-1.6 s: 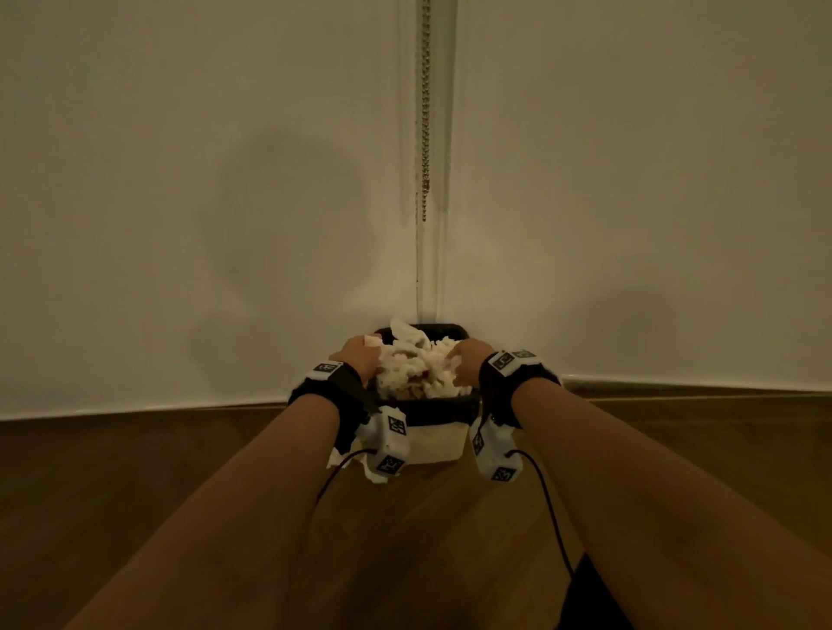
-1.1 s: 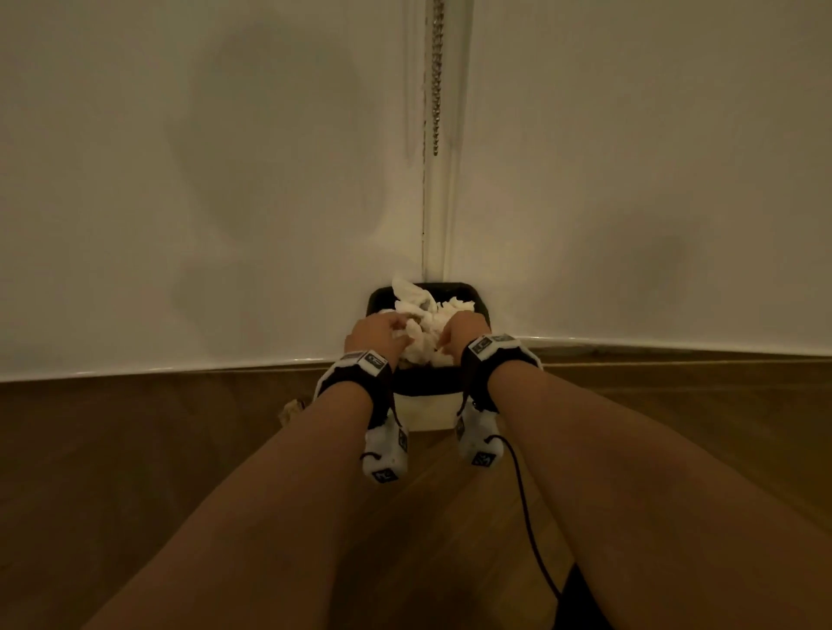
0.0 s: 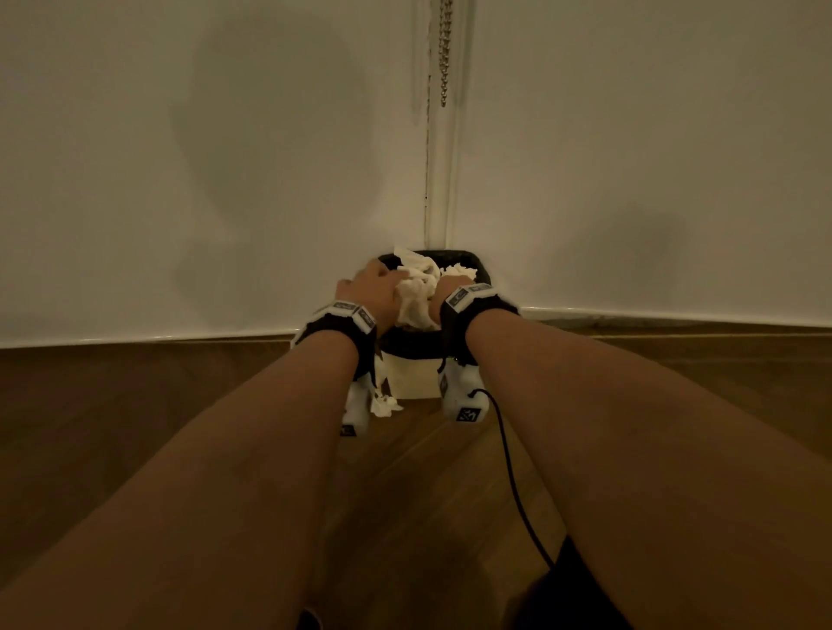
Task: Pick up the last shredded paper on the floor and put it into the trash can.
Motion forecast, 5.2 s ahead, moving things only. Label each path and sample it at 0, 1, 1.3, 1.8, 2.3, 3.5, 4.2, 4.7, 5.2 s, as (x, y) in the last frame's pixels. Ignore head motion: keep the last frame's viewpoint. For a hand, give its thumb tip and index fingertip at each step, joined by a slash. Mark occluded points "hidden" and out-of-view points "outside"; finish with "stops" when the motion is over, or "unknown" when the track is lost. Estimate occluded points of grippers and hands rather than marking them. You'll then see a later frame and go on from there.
long white tissue wad: hidden (347, 376) (347, 376) (358, 377) (363, 401) (383, 346) hidden hidden hidden
small crumpled white tissue: hidden (332, 392) (332, 392) (332, 392) (360, 423) (349, 404) stops
left hand: (402, 289)/(406, 273) (298, 443)/(283, 410) (297, 430)/(293, 423) (307, 387)/(291, 368) (300, 397)/(298, 389) (317, 347)/(313, 347) (409, 278)/(401, 262) (423, 301)/(427, 283) (422, 303)/(411, 271)
right hand: (432, 312)/(442, 293) (352, 409)/(341, 382) (344, 398)/(333, 377) (361, 415)/(355, 381) (380, 423)/(376, 414) (389, 298)/(399, 323) (438, 254)/(445, 273) (433, 291)/(433, 281) (433, 294)/(432, 285)

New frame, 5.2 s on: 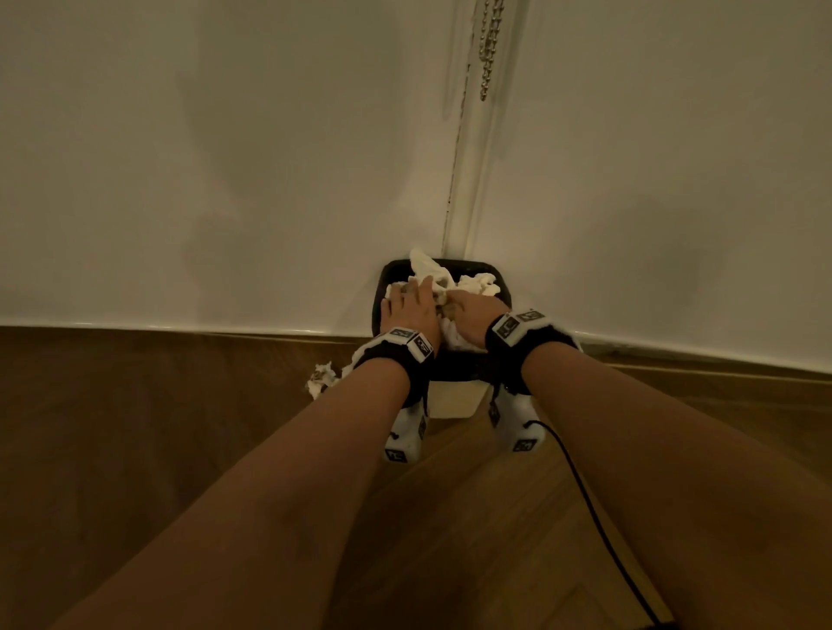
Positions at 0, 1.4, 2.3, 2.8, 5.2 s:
stained white paper wad: (321, 379) (321, 379) (323, 376) (314, 433) hidden
left hand: (434, 317)/(425, 281) (358, 284)/(377, 278) (327, 405)/(333, 373) (303, 430)/(304, 418) (432, 351)/(430, 337)
right hand: (448, 309)/(447, 299) (408, 272)/(422, 271) (335, 432)/(323, 407) (356, 444)/(359, 442) (466, 355)/(477, 328)

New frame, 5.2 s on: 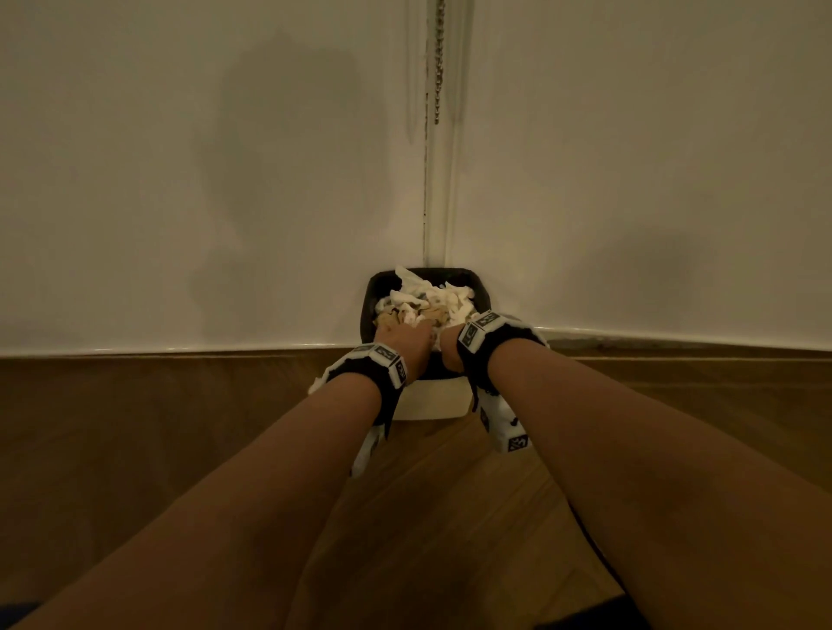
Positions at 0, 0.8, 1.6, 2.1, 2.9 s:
curled white tissue wad: (355, 377) (355, 377) (351, 370) (340, 395) (352, 366)
left hand: (418, 352)/(417, 340) (301, 363)/(305, 348) (340, 405)/(343, 386) (307, 397)/(301, 394) (298, 318)/(317, 304)
right hand: (449, 352)/(459, 328) (344, 366)/(346, 363) (346, 386)/(363, 352) (340, 396)/(346, 390) (341, 372)/(340, 345)

